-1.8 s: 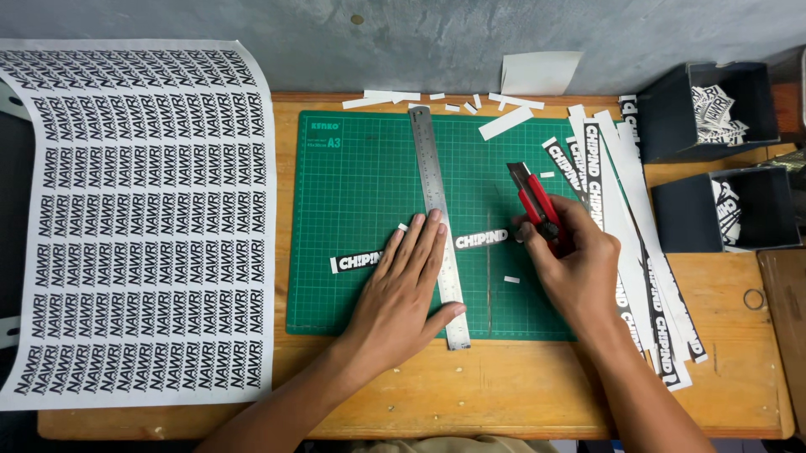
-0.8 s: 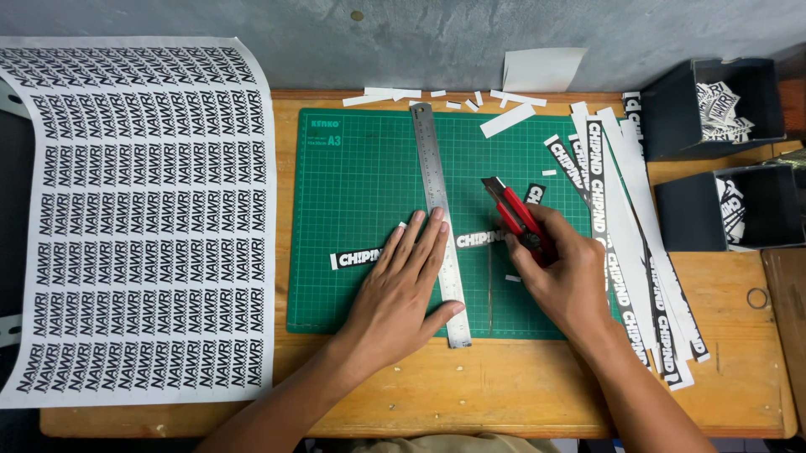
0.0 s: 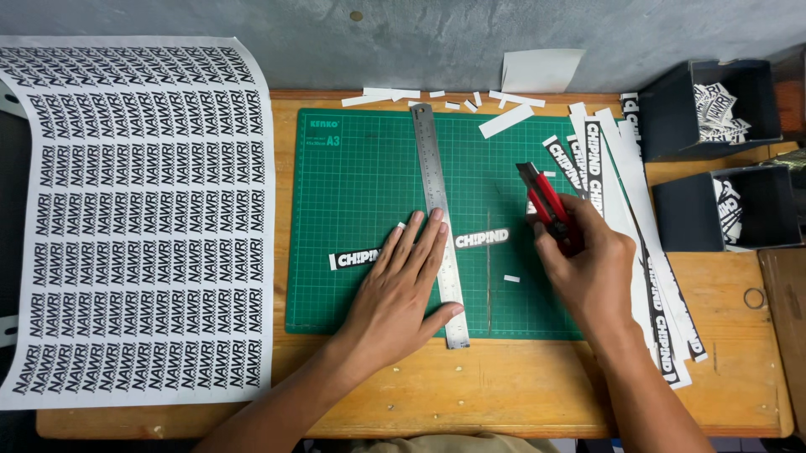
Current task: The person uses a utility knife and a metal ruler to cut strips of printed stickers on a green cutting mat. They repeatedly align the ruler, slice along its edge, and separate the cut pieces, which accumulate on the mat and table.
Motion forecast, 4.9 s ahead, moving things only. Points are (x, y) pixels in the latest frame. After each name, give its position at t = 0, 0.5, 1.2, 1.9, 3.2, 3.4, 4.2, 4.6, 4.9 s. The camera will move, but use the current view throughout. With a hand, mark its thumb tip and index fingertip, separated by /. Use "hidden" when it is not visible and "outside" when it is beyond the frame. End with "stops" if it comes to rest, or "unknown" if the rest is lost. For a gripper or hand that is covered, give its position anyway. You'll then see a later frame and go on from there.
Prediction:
red utility knife: (547, 205) (515, 223) (542, 204) (536, 210) (518, 228) (481, 271) (484, 292) (484, 282) (476, 283)
left hand: (464, 308)/(447, 226) (463, 308)/(447, 226) (465, 311)/(447, 230) (466, 310)/(448, 232) (460, 309)/(445, 251) (460, 308)/(448, 251) (457, 309)/(444, 257) (456, 310)/(439, 262) (455, 311)/(439, 263)
right hand: (537, 228)/(552, 200) (515, 245)/(522, 216) (529, 229)/(543, 200) (525, 232)/(538, 203) (508, 259)/(520, 209) (483, 298)/(482, 237) (490, 327)/(488, 264) (493, 315)/(485, 254) (485, 313)/(476, 254)

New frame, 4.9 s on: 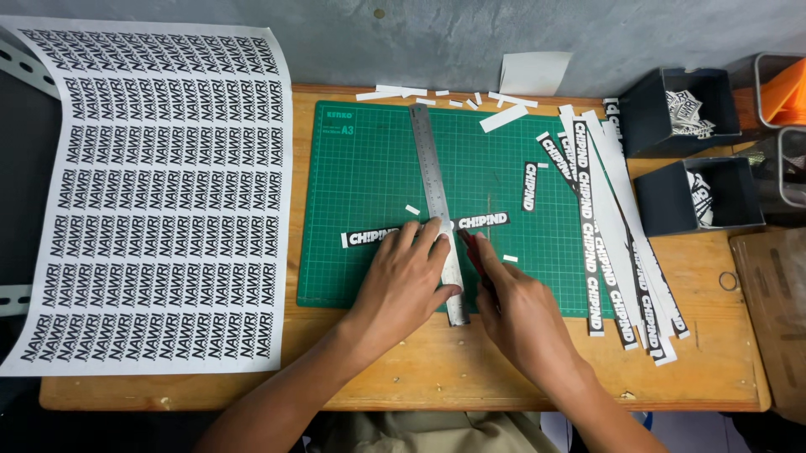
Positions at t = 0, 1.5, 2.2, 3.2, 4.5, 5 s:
red utility knife: (479, 260) (477, 249) (464, 252) (471, 251) (497, 242) (506, 209)
CHIPIND sticker strip: (370, 237) (370, 237) (370, 237) (370, 237) (370, 237) (389, 225)
CHIPIND sticker: (482, 220) (482, 220) (482, 220) (482, 220) (529, 210) (545, 205)
left hand: (458, 289)/(444, 242) (454, 293)/(443, 241) (452, 288)/(447, 238) (454, 286)/(446, 241) (458, 289)/(445, 241) (482, 281)/(442, 215)
right hand: (486, 289)/(478, 234) (486, 281)/(478, 228) (466, 288)/(474, 226) (475, 283)/(478, 226) (508, 276)/(507, 218) (505, 236)/(507, 181)

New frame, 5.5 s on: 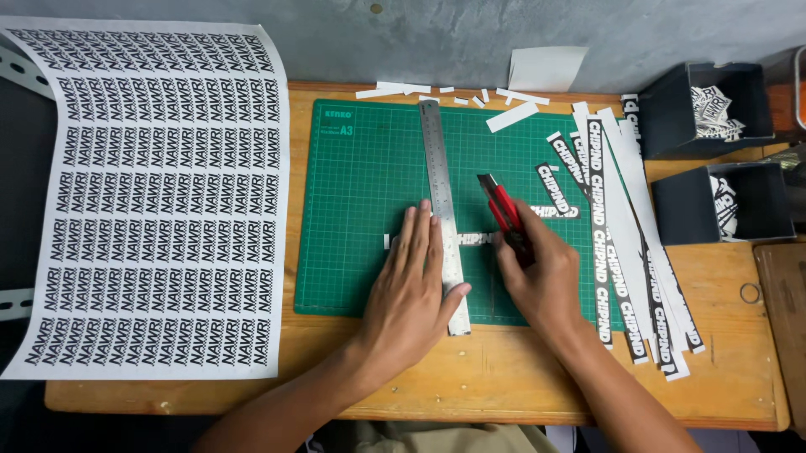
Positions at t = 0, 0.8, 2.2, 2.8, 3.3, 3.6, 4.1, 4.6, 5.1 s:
red utility knife: (506, 216) (484, 238) (495, 235) (494, 240) (494, 239) (494, 240) (492, 240) (476, 234) (483, 225)
metal ruler: (443, 216) (428, 217) (431, 212) (431, 213) (432, 212) (431, 213) (431, 215) (430, 196) (432, 196)
CHIPIND sticker strip: (395, 242) hidden (394, 244) (395, 243) (394, 242) (395, 242) (398, 245) (398, 229) (396, 220)
CHIPIND sticker: (476, 239) (467, 236) (469, 236) (470, 236) (470, 236) (469, 235) (468, 236) (475, 211) (475, 205)
left hand: (471, 286)/(438, 221) (457, 307)/(437, 229) (453, 303)/(440, 244) (451, 304)/(440, 247) (452, 304)/(439, 247) (451, 305)/(439, 248) (466, 325)/(444, 243) (473, 301)/(442, 222) (454, 279)/(440, 215)
right hand: (497, 241)/(510, 200) (488, 261)/(489, 221) (487, 257)/(496, 220) (493, 264)/(498, 226) (493, 264)/(498, 227) (493, 265)/(497, 230) (496, 266)/(494, 224) (474, 258)/(476, 216) (477, 247)/(481, 207)

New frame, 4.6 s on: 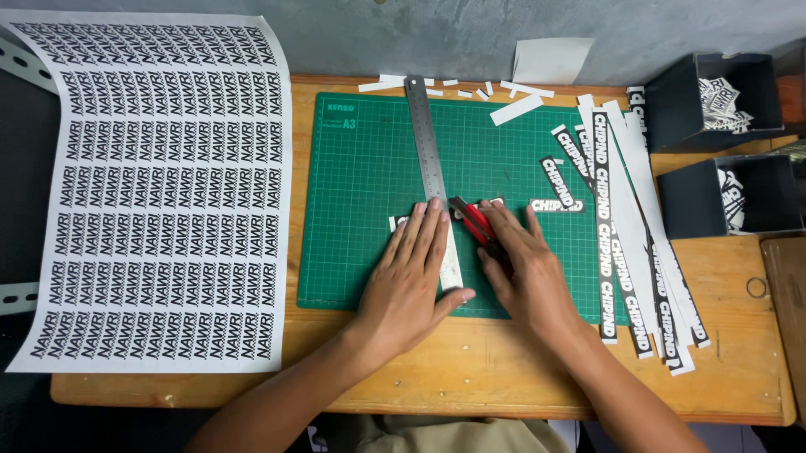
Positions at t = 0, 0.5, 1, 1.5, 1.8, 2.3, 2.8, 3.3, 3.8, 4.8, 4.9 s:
red utility knife: (480, 228) (487, 219) (490, 217) (493, 215) (493, 215) (491, 215) (492, 214) (492, 215) (587, 187) (523, 203) (519, 205)
metal ruler: (433, 190) (435, 190) (435, 188) (438, 187) (440, 196) (441, 196) (441, 201) stops
CHIPIND sticker strip: (402, 223) (399, 214) (416, 212) (402, 211) stops
left hand: (477, 295)/(445, 216) (457, 274)/(444, 209) (476, 291)/(458, 224) (477, 280)/(449, 202) (477, 279)/(449, 205) (465, 268)/(447, 197) (467, 274)/(448, 200) (467, 276)/(448, 202) (467, 277)/(450, 206) (468, 281)/(453, 214) (468, 283)/(452, 215)
right hand: (478, 253)/(480, 210) (481, 241)/(485, 201) (489, 240)/(488, 200) (490, 239)/(493, 196) (490, 238)/(493, 195) (490, 239)/(491, 196) (489, 239)/(493, 194) (489, 240)/(491, 195) (565, 204)/(600, 172) (509, 224)/(523, 184) (507, 226)/(519, 184)

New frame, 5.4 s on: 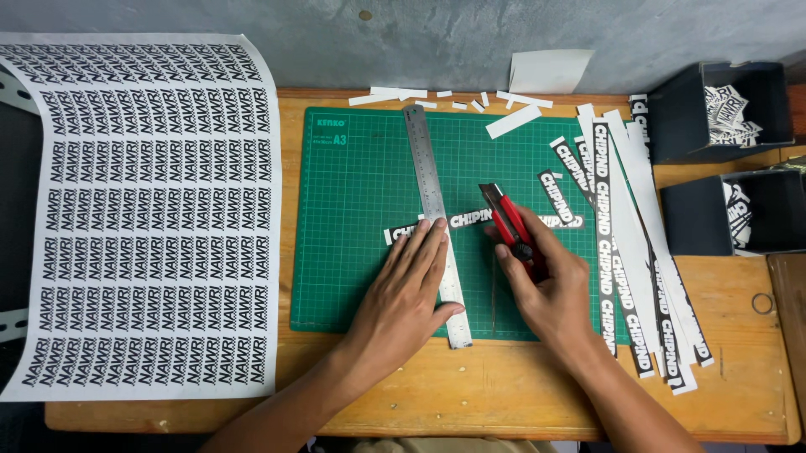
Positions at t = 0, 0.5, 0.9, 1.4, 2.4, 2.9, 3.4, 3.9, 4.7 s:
red utility knife: (511, 228) (502, 235) (502, 234) (474, 247) (496, 280) (490, 227) (492, 231) (494, 224) (477, 233)
CHIPIND sticker strip: (404, 233) (404, 233) (404, 233) (404, 233) (404, 233) (425, 235) (455, 234) (457, 224) (447, 219)
CHIPIND sticker: (476, 218) (476, 218) (476, 218) (476, 218) (473, 238) (553, 180) stops
left hand: (464, 307)/(447, 238) (463, 308)/(444, 235) (461, 307)/(444, 234) (462, 307)/(444, 235) (461, 306)/(443, 236) (444, 297)/(410, 230) (466, 302)/(444, 232) (467, 305)/(450, 236) (467, 300)/(444, 247)
right hand: (500, 250)/(512, 204) (493, 258)/(505, 216) (494, 256)/(505, 214) (475, 278)/(477, 224) (504, 313)/(498, 253) (489, 257)/(493, 201) (477, 252)/(488, 216) (486, 241)/(494, 213) (469, 254)/(476, 219)

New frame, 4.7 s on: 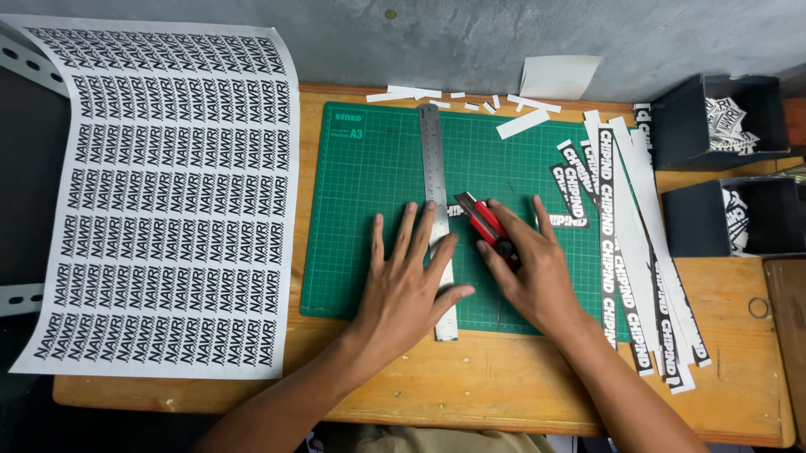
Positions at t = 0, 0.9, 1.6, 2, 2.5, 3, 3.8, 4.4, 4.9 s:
red utility knife: (486, 225) (512, 222) (509, 223) (509, 223) (509, 223) (510, 225) (509, 226) (506, 241) (505, 265)
left hand: (475, 290)/(453, 238) (465, 271)/(451, 222) (467, 274)/(459, 229) (468, 275)/(459, 229) (471, 274)/(460, 224) (471, 275)/(460, 225) (471, 275)/(461, 224) (465, 258)/(465, 242) (419, 227)/(427, 201)
right hand: (477, 246)/(486, 212) (509, 234)/(509, 215) (519, 233)/(496, 207) (521, 235)/(498, 207) (528, 236)/(502, 210) (528, 236)/(500, 213) (526, 237)/(500, 213) (514, 245)/(490, 225) (493, 256)/(481, 225)

